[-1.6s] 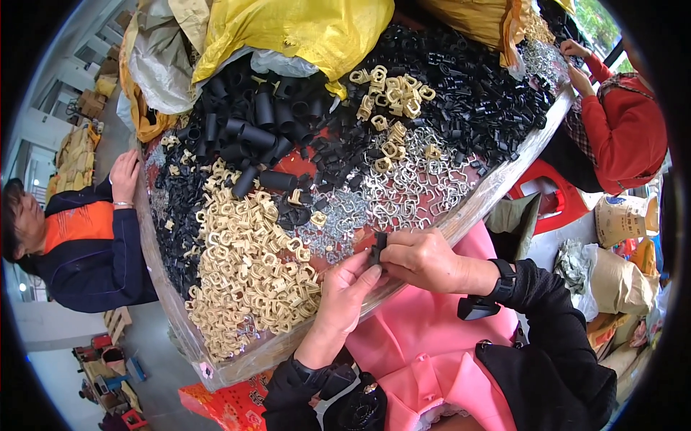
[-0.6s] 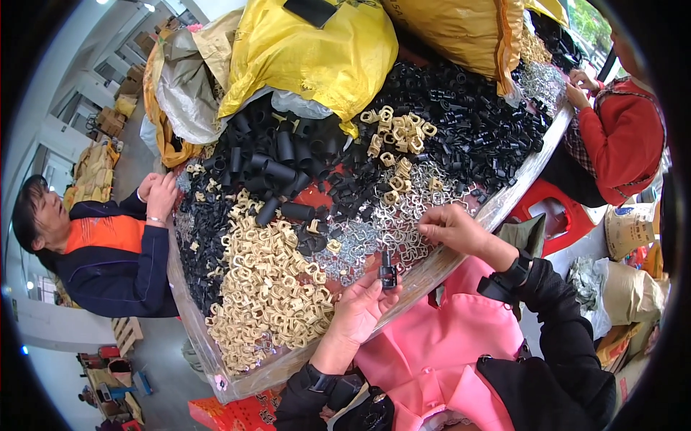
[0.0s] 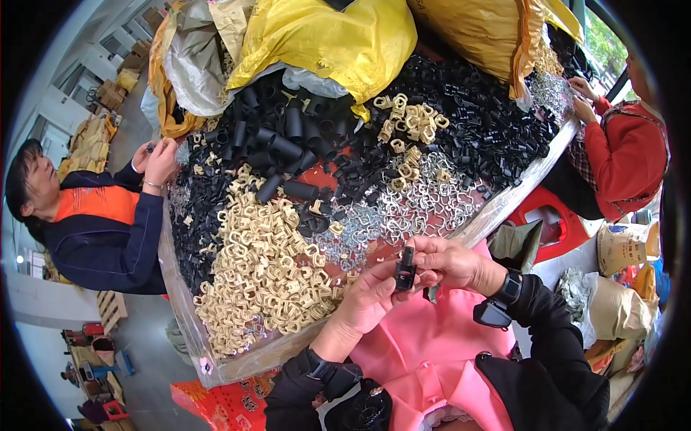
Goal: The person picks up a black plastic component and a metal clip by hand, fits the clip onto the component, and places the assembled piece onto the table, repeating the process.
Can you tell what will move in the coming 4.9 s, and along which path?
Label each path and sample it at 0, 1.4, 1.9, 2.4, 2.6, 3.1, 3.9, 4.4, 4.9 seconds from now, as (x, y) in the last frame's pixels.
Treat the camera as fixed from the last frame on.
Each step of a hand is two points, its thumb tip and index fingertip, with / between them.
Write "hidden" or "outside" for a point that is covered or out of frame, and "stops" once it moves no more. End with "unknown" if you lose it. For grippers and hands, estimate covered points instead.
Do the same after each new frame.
left hand: (391, 279)/(407, 261) (378, 283)/(395, 275) (391, 282)/(402, 270) (398, 285)/(408, 272) (399, 287)/(409, 274) (395, 284)/(404, 272) (398, 280)/(407, 268) (392, 277)/(400, 265) (393, 276)/(402, 263)
right hand: (414, 255)/(412, 262) (412, 285)/(410, 275) (423, 269)/(423, 275) (422, 283)/(427, 279) (422, 288)/(427, 280) (417, 282)/(421, 266) (417, 295)/(414, 284) (425, 266)/(425, 266) (424, 262)/(427, 262)

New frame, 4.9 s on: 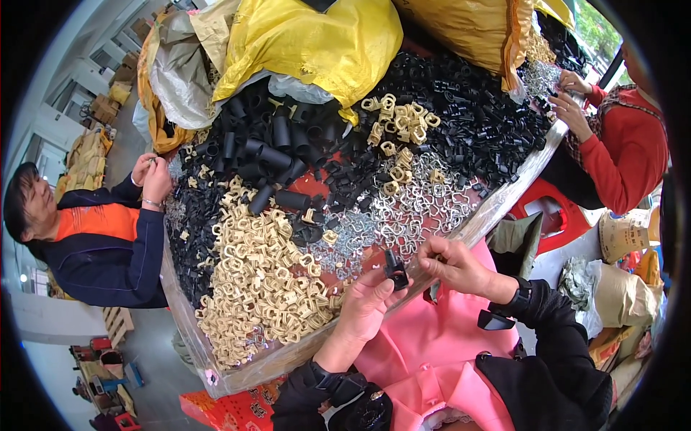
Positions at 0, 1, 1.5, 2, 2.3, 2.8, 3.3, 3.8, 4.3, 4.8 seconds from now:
black plastic component with stem: (396, 273) (404, 273) (403, 258) (417, 235) (418, 242) (409, 256) (423, 265) (420, 274) (424, 274) (410, 268)
beige plastic piece: hidden hidden hidden hidden hidden (432, 248) (431, 268) (422, 275) (428, 280) (411, 270)
left hand: (389, 282)/(397, 268) (398, 285)/(407, 272) (395, 273)/(405, 265) (405, 248)/(414, 244) (409, 252)/(419, 247) (402, 265)/(410, 255) (414, 273)/(422, 263) (412, 278)/(421, 271) (414, 275)/(422, 270) (403, 272)/(413, 267)
right hand: (420, 266)/(423, 265) (416, 285)/(419, 280) (427, 246)/(423, 242) (427, 230)/(421, 227) (432, 245)/(431, 242) (439, 240)/(432, 241) (437, 262)/(436, 263) (429, 270)/(430, 265) (433, 262)/(434, 261) (475, 188)/(474, 179)

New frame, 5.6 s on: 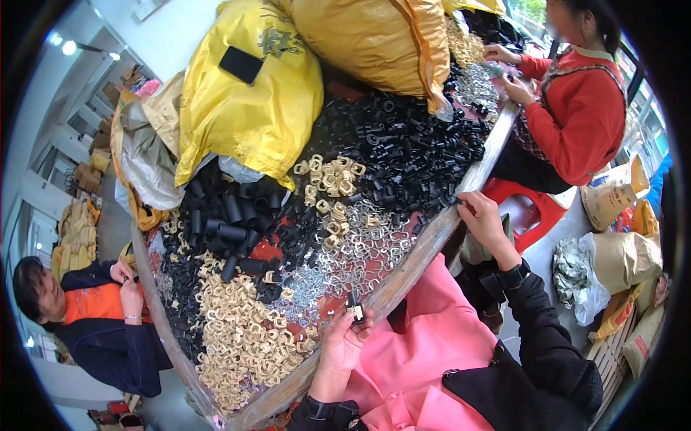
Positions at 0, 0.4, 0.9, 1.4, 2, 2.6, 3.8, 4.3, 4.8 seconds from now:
black plastic component with stem: (355, 310) (345, 310) (291, 389) (295, 426) (283, 407) (319, 363) (313, 350) (293, 363) (303, 344)
beige plastic piece: (357, 312) (347, 311) (292, 389) (297, 427) (286, 409) (319, 367) (314, 352) (295, 367) (304, 347)
left hand: (348, 314)/(358, 306) (335, 319)/(343, 310) (288, 396)/(291, 386) outside/(290, 422) (279, 412)/(286, 401) (310, 369)/(322, 357) (304, 355)/(313, 345) (289, 369)/(296, 358) (296, 353)/(304, 340)
right hand: (463, 208)/(463, 197) (464, 200)/(458, 190) (268, 343)/(259, 342) (230, 404)/(225, 404) (291, 347)/(286, 342) (386, 271)/(384, 263) (373, 262)/(375, 257) (345, 259)/(343, 253) (321, 241)/(317, 233)

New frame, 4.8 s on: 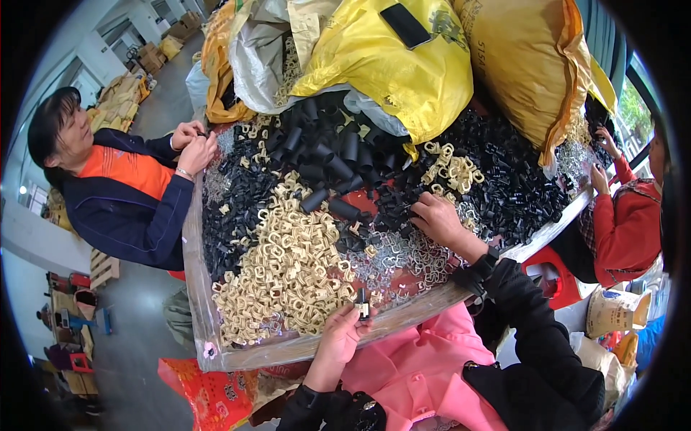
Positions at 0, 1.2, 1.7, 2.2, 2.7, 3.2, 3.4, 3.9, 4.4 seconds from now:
black plastic component with stem: (363, 306) (402, 267) (405, 288) (361, 284) (372, 286) (387, 297) (387, 294) hidden hidden
black plastic tube housing: (344, 210) (344, 210) (344, 210) (340, 211) (399, 269) (410, 291) (411, 287) (402, 290) (440, 318)
beige plastic piece: (363, 309) (401, 273) (382, 279) (364, 284) hidden hidden hidden hidden hidden
small black plastic cap: hidden (407, 261) (410, 287) hidden hidden hidden hidden hidden hidden
left hand: (354, 312)/(364, 302) (396, 273)/(400, 266) (398, 288)/(406, 282) (353, 281)/(361, 279) (355, 293)/(361, 279) (383, 297)/(385, 284) (388, 294)/(390, 281) (387, 291)/(385, 277) (420, 306)/(414, 280)
right hand: (417, 219)/(417, 210) (417, 267)/(409, 255) (406, 296)/(405, 279) (352, 218)/(356, 205) (408, 275)/(399, 258) (423, 295)/(413, 279) (423, 292)/(415, 276) (415, 301)/(408, 279) (438, 345)/(414, 305)

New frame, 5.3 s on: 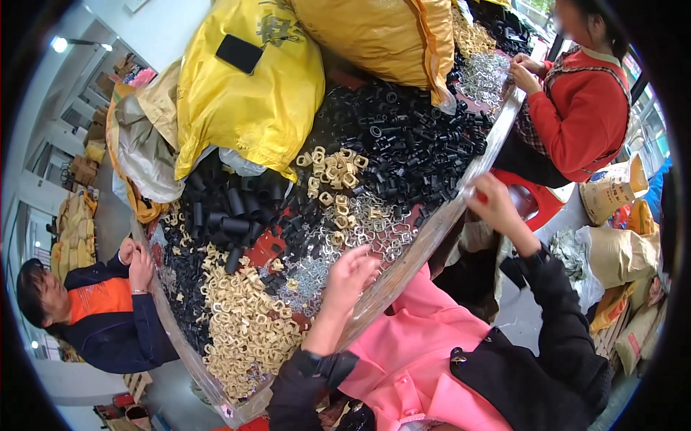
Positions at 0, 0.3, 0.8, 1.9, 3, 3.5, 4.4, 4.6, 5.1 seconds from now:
black plastic component with stem: hidden hidden (338, 275) (342, 317) (342, 311) (349, 305) (337, 287) stops
silver metal clip: hidden hidden hidden hidden hidden hidden (360, 250) (356, 266) (352, 282)
left hand: (374, 260)/(371, 245) (412, 211)/(411, 203) (346, 281)/(347, 271) (332, 325)/(337, 307) (337, 317)/(345, 303) (343, 312)/(351, 298) (334, 299)/(338, 286) stops
right hand: (465, 202)/(471, 189) (431, 167)/(436, 164) (402, 259)/(399, 254) (347, 304)/(350, 306) (353, 317)/(346, 314) (356, 311)/(353, 307) (364, 243)/(365, 253) (360, 257)/(361, 268) (354, 281)/(358, 281)

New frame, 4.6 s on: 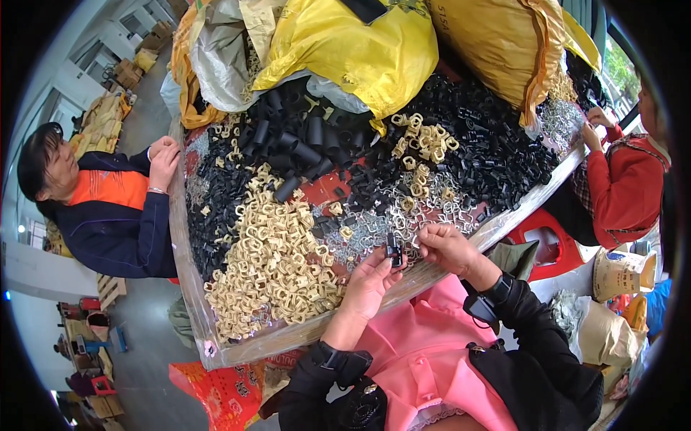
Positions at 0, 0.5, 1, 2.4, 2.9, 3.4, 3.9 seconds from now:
black plastic component with stem: (394, 251) (399, 251) (399, 254) (404, 269) (395, 267) (383, 262) (378, 264)
silver metal clip: (416, 238) (407, 252) (407, 255) hidden hidden (386, 266) (381, 268)
left hand: (387, 261)/(393, 250) (391, 261)/(398, 248) (391, 265)/(397, 251) (396, 273)/(405, 266) (387, 276)/(394, 268) (376, 275)/(382, 264) (372, 274)/(379, 260)
right hand: (422, 231)/(420, 241) (411, 251)/(412, 253) (411, 258)/(412, 259) (415, 276)/(414, 272) (404, 279)/(406, 269) (550, 409)/outside (510, 340)/(477, 353)

